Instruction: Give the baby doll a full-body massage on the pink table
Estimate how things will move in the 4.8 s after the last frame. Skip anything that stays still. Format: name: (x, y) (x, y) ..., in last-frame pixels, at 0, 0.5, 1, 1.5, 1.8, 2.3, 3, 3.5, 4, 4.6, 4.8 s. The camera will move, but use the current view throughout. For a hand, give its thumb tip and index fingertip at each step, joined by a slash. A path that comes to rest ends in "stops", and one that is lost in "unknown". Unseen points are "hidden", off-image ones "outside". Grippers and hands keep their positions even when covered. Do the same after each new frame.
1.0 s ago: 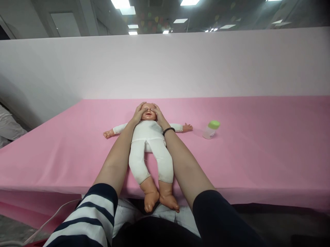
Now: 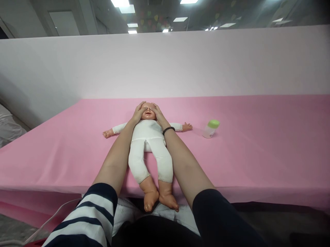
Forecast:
left hand: (146, 107)/(146, 102) (146, 107)/(146, 102) (146, 107)/(146, 102) (147, 111)/(144, 102) (148, 115)/(144, 101) stops
right hand: (150, 107)/(151, 103) (151, 107)/(151, 103) (150, 107)/(151, 103) (148, 110)/(151, 102) (148, 114)/(151, 103) stops

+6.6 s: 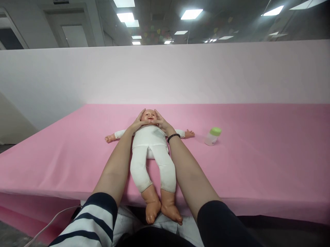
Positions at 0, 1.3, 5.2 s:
small clear bottle with green cap: (213, 136) (213, 136) (182, 140)
left hand: (151, 122)/(145, 109) (147, 116)/(145, 109) (179, 113)/(184, 121)
right hand: (151, 120)/(153, 111) (153, 113)/(154, 109) (186, 123)/(179, 117)

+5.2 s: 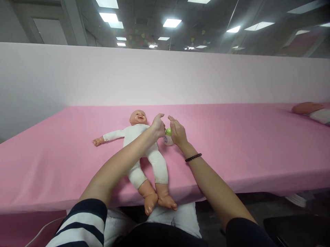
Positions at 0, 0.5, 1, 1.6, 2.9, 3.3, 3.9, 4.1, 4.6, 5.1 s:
small clear bottle with green cap: (169, 137) (168, 138) (168, 137) (189, 128) (197, 134) stops
right hand: (171, 122)/(166, 117) (168, 124)/(163, 125) (166, 126)/(164, 129) (188, 119)/(189, 121) unknown

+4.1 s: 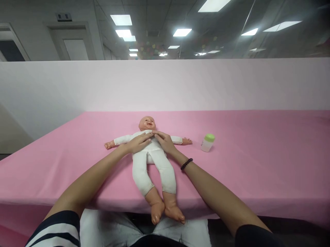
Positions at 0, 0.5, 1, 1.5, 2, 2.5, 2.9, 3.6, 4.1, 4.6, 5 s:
left hand: (152, 140)/(156, 134) (150, 140)/(153, 134) (145, 135)/(148, 137) (149, 140)/(149, 131) (144, 138)/(149, 137) (150, 141)/(150, 132) (145, 139)/(144, 144) (149, 141)/(150, 134) (145, 139)/(145, 145) (148, 141)/(153, 135) (146, 137)/(147, 139)
right hand: (154, 134)/(150, 132) (148, 139)/(147, 131) (156, 137)/(154, 136) (149, 140)/(146, 134) (157, 136)/(153, 138) (148, 140)/(151, 132) (155, 138)/(153, 140) (148, 140)/(149, 132) (152, 139)/(151, 142) (148, 140)/(148, 132) (155, 136)/(154, 140)

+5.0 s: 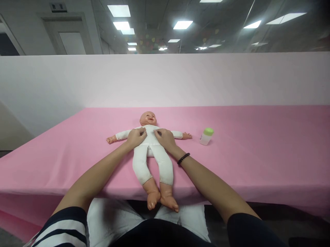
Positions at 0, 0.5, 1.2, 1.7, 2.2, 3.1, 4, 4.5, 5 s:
left hand: (146, 132)/(148, 134) (150, 137)/(155, 132) (146, 132)/(145, 138) (149, 137)/(154, 130) (148, 133)/(145, 132) (146, 134)/(143, 140) (149, 135)/(152, 128) (148, 133)/(142, 127) (144, 131)/(142, 125)
right hand: (155, 130)/(154, 135) (150, 136)/(146, 131) (154, 133)/(150, 135) (149, 136)/(146, 129) (150, 134)/(153, 127) (154, 134)/(154, 137) (148, 137)/(149, 126) (149, 134)/(154, 126) (155, 131)/(158, 127)

